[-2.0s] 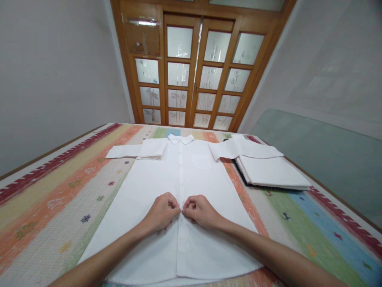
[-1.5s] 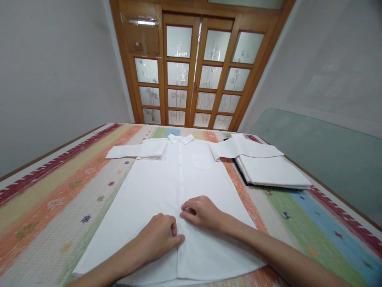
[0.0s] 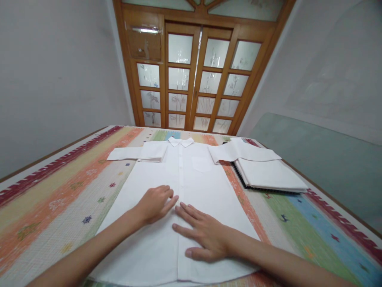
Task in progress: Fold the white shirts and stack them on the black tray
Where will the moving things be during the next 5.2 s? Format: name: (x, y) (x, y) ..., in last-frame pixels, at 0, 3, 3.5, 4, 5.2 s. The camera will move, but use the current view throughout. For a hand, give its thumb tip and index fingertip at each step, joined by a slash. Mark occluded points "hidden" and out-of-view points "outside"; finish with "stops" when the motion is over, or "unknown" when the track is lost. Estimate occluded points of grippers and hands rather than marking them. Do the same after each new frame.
right hand: (189, 259)/(173, 228) (153, 161)/(154, 161) (168, 162)/(169, 165) (180, 157)/(182, 152) (197, 155)/(201, 152)

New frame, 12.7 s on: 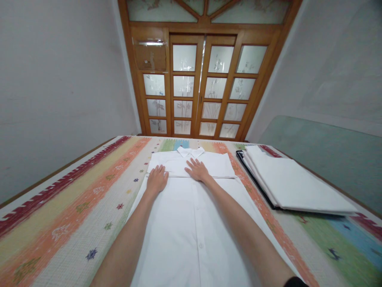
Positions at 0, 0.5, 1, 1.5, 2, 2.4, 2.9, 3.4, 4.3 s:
left hand: (167, 173)/(165, 167) (167, 173)/(165, 167) (167, 173)/(165, 167) (168, 173)/(163, 167) (173, 164)/(162, 159) (167, 159)/(159, 155) stops
right hand: (186, 169)/(187, 162) (219, 166)/(226, 161) (207, 165)/(211, 159) (215, 161)/(224, 157) (211, 163)/(213, 158) (213, 160)/(219, 156) (215, 160)/(223, 157) (219, 162)/(227, 159) (217, 162)/(220, 159)

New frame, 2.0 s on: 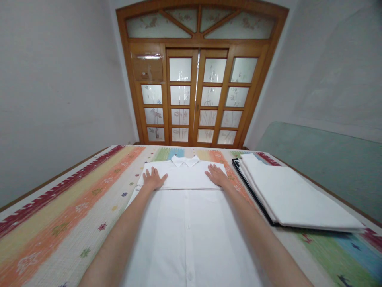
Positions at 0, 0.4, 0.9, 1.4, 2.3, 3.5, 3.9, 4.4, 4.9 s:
left hand: (167, 175)/(155, 169) (161, 170)/(152, 165) stops
right hand: (206, 173)/(208, 167) (208, 169)/(215, 165) (210, 170)/(219, 166) (214, 172)/(223, 168) (213, 172)/(215, 168) (207, 174)/(213, 168) (206, 175)/(212, 168) (207, 177)/(212, 170) (205, 199)/(205, 186)

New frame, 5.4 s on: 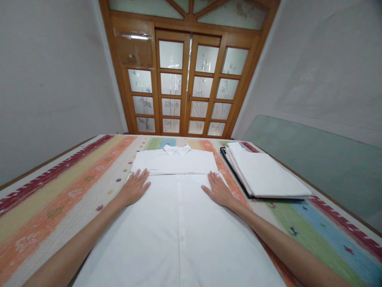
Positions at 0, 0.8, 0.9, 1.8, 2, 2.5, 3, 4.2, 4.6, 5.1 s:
left hand: (149, 184)/(148, 173) (142, 219)/(146, 197) unknown
right hand: (202, 187)/(208, 175) (166, 231)/(160, 204) (168, 249)/(158, 217) (207, 208)/(205, 190) (211, 193)/(215, 180) (211, 186)/(214, 177) (210, 185)/(217, 176) (213, 188)/(220, 177) (219, 209)/(219, 189) (226, 244)/(216, 211)

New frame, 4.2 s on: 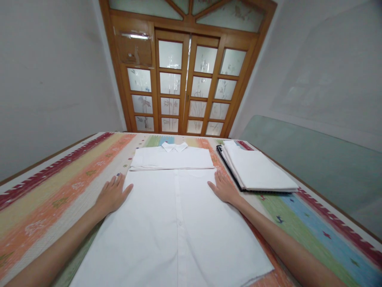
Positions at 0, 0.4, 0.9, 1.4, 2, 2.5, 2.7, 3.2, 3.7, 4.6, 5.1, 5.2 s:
white button-up shirt: (178, 199) (178, 199) (178, 199) (178, 199) (178, 198) (179, 197) (178, 197) (177, 197) (177, 200) (176, 209) (177, 215) (177, 217)
left hand: (130, 187)/(124, 176) (125, 197)/(120, 184) (123, 191)/(118, 179) (123, 191)/(117, 180) (124, 189)/(122, 181) (126, 188)/(123, 176) (123, 188)/(122, 178) (122, 191)/(124, 185) (118, 195)/(117, 192) (119, 189)/(113, 197) (121, 194)/(115, 199) (118, 195)/(111, 199)
right hand: (209, 182)/(216, 173) (214, 201)/(214, 184) (218, 230)/(210, 202) (221, 196)/(220, 183) (220, 184)/(223, 186) (218, 178)/(222, 174) (220, 177)/(225, 173) (221, 186)/(218, 179) (223, 183)/(221, 179) (225, 183)/(225, 187) (223, 186)/(224, 183) (224, 188)/(227, 183)

